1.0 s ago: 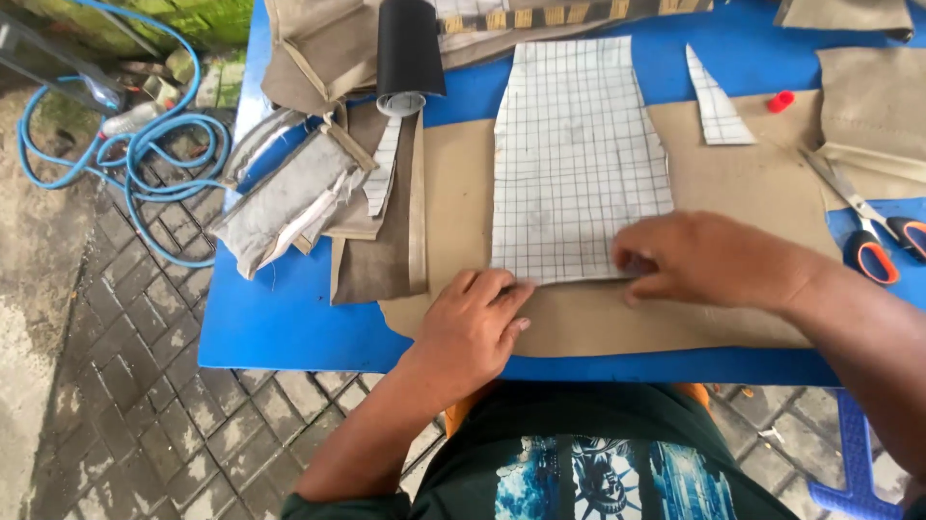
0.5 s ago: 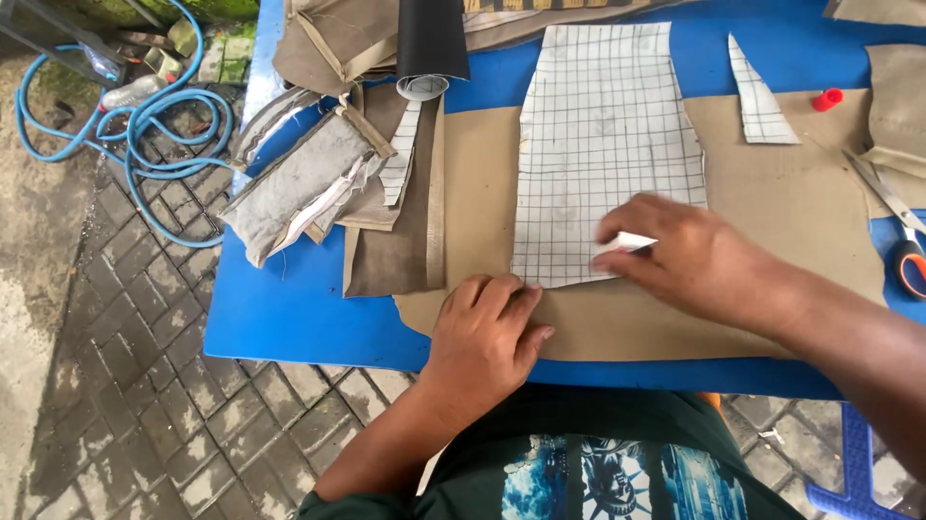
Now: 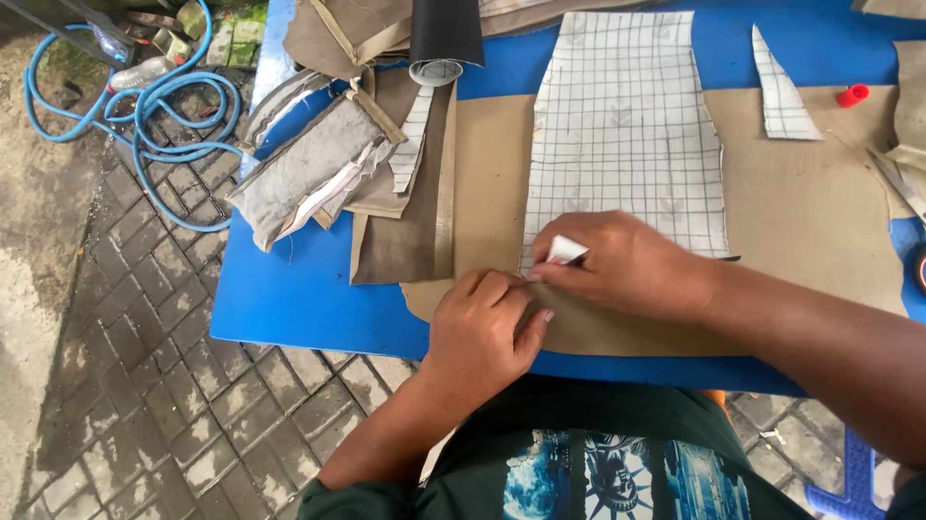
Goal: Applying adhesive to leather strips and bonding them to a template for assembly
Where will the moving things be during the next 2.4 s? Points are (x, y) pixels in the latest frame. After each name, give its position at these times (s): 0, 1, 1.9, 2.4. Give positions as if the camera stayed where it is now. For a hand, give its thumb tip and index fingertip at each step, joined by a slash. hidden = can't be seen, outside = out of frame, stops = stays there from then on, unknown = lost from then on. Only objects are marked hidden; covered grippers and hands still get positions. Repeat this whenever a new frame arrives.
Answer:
small white glue tube: (564, 251) (721, 251) (695, 247) (705, 233)
left hand: (548, 312)/(532, 293) (528, 281)/(553, 266) (585, 271)/(623, 246) (650, 348)/(627, 237)
right hand: (534, 272)/(536, 260) (691, 301)/(675, 258) (714, 243)/(693, 238) (695, 248)/(685, 231)

